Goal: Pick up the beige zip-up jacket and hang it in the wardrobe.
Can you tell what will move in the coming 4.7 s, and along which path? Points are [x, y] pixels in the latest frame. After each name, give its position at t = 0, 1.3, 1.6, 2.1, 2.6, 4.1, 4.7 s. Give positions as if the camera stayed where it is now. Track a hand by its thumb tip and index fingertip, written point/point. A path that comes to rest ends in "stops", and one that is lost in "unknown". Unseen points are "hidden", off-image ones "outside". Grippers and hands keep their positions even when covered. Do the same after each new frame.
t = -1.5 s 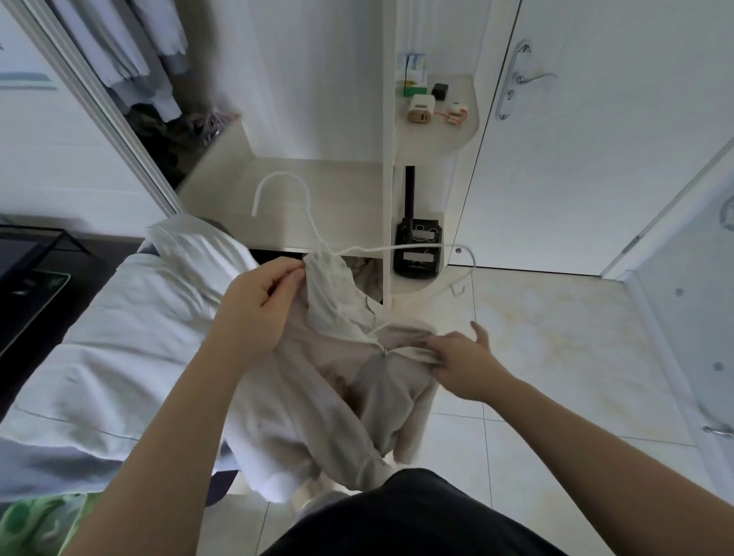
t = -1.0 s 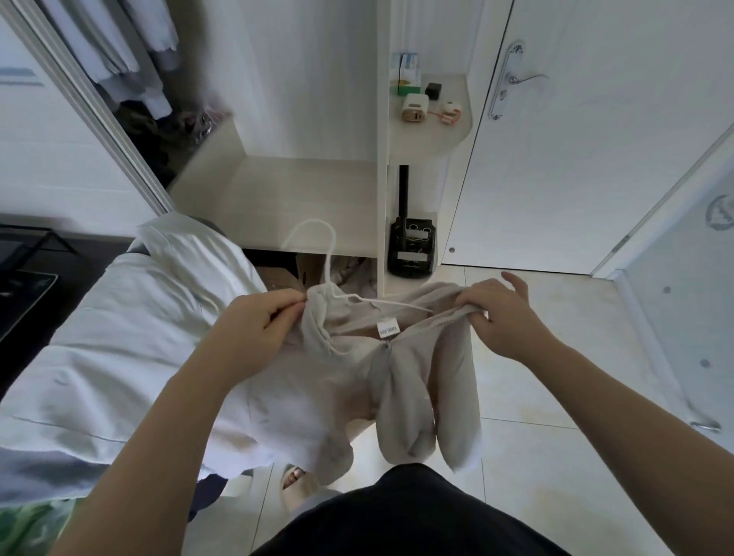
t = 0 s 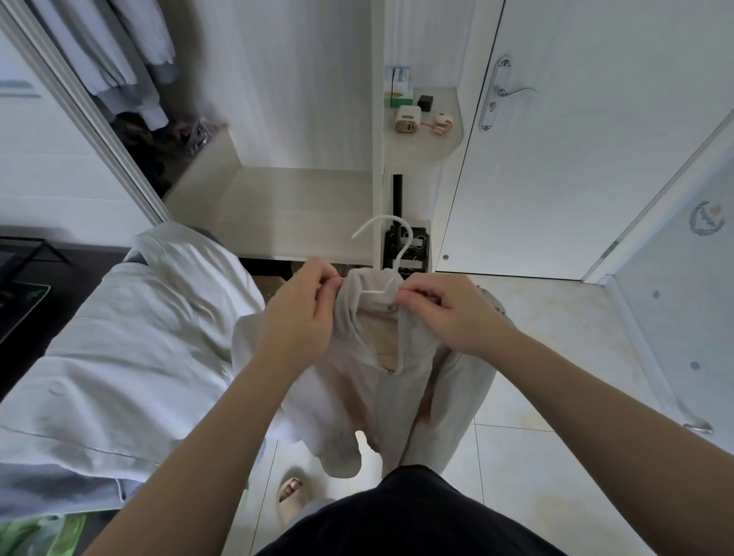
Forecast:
beige zip-up jacket: [373, 373] [369, 349] [374, 344] [383, 367] [380, 358] [393, 335] [393, 331]
white wire hanger: [390, 287] [357, 220] [395, 252] [394, 245] [393, 240] [396, 188] [406, 222]
left hand: [333, 279]/[335, 291] [304, 233]/[309, 239] [333, 256]/[338, 259] [328, 252]/[345, 252] [338, 190]/[355, 181] [336, 201]/[350, 187] [303, 190]/[300, 186]
right hand: [397, 292]/[399, 311] [483, 275]/[465, 265] [435, 212]/[436, 221] [392, 252]/[401, 271] [391, 245]/[403, 271] [405, 190]/[399, 208] [408, 228]/[415, 251]

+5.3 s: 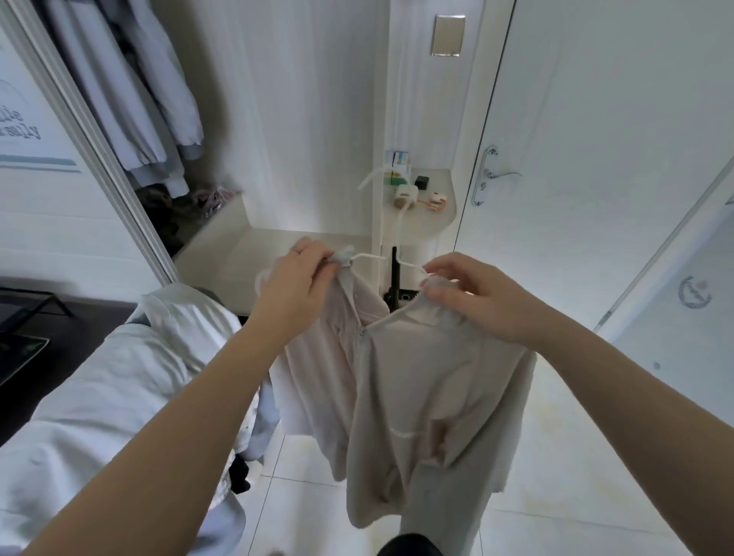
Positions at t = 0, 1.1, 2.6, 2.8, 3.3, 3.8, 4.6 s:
beige zip-up jacket: [396, 395] [268, 97] outside outside outside outside outside
white wire hanger: [392, 256] outside outside outside outside outside outside
left hand: [332, 264]/[332, 269] outside outside outside outside outside outside
right hand: [429, 287]/[421, 280] outside outside outside outside outside outside

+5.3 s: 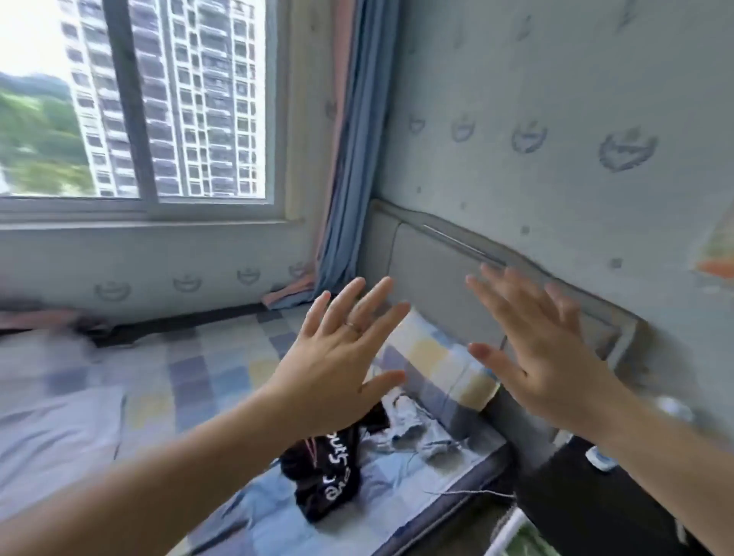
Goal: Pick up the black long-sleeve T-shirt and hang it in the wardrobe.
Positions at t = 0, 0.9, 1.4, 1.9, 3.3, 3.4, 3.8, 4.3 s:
black long-sleeve T-shirt: [327, 464] [327, 464] [327, 464] [322, 449] [224, 418] [224, 411] [220, 410] [232, 412]
left hand: [404, 369]/[404, 299] [238, 489]/[231, 471] [288, 519]/[293, 487] [293, 505]/[298, 501] [206, 342]/[220, 346] [203, 337]/[217, 340] [189, 340]/[176, 334] [208, 343]/[218, 341]
right hand: [474, 343]/[468, 280] [291, 458]/[295, 440] [309, 507]/[320, 475] [320, 481]/[318, 483] [230, 384]/[236, 378] [211, 406]/[220, 393] [249, 347]/[244, 356] [237, 349]/[235, 339]

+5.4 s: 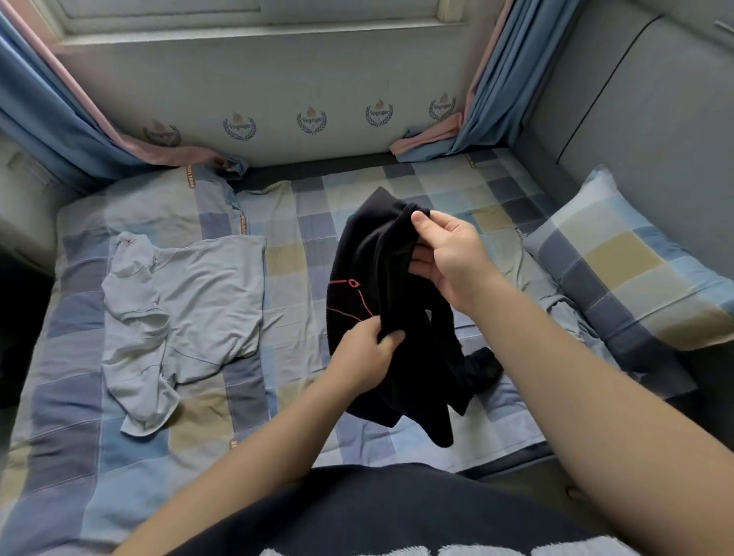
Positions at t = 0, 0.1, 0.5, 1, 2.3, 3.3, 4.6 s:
black long-sleeve T-shirt: [401, 321] [393, 327] [368, 362] [365, 353] [426, 262] [413, 328] [437, 354]
left hand: [405, 331]/[404, 323] [384, 308]/[393, 310] [350, 283]/[365, 288] [350, 282]/[368, 291] [400, 275]/[404, 285] [427, 358]/[420, 338] [423, 366]/[402, 324]
right hand: [412, 218]/[398, 224] [419, 233]/[410, 228] [353, 392]/[363, 352] [341, 353]/[354, 327] [464, 155]/[450, 146] [430, 236]/[413, 239] [468, 260]/[442, 267]

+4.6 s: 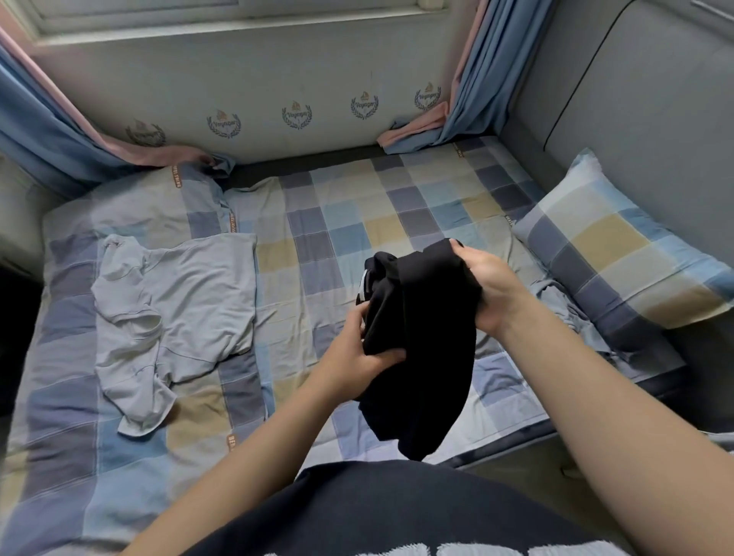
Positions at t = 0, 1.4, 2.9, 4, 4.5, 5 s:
black long-sleeve T-shirt: [422, 338] [410, 316] [428, 359] hidden hidden hidden
left hand: [407, 350]/[387, 311] [315, 320]/[314, 305] [377, 301]/[391, 297] unknown
right hand: [447, 244]/[422, 252] [476, 208]/[467, 211] [532, 327]/[535, 319] unknown

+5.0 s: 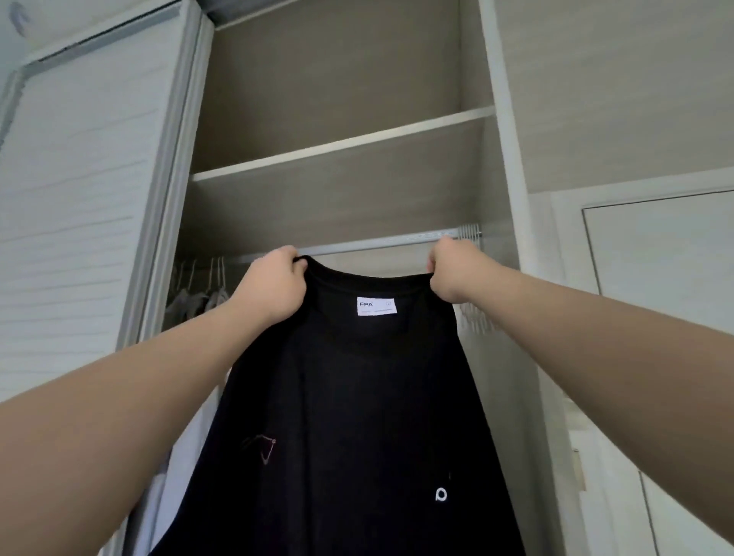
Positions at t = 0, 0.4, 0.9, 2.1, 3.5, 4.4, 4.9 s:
black long-sleeve T-shirt: [356, 418] [366, 388] [334, 388] outside hidden hidden hidden
white wire hanger: hidden hidden [452, 291] [561, 281] hidden hidden hidden
left hand: [300, 256]/[294, 278] [344, 262]/[341, 273] [348, 284]/[342, 296] [338, 324]/[333, 342] unknown
right hand: [448, 276]/[438, 278] [433, 281]/[427, 279] [469, 265]/[468, 262] [688, 350]/[663, 330] unknown

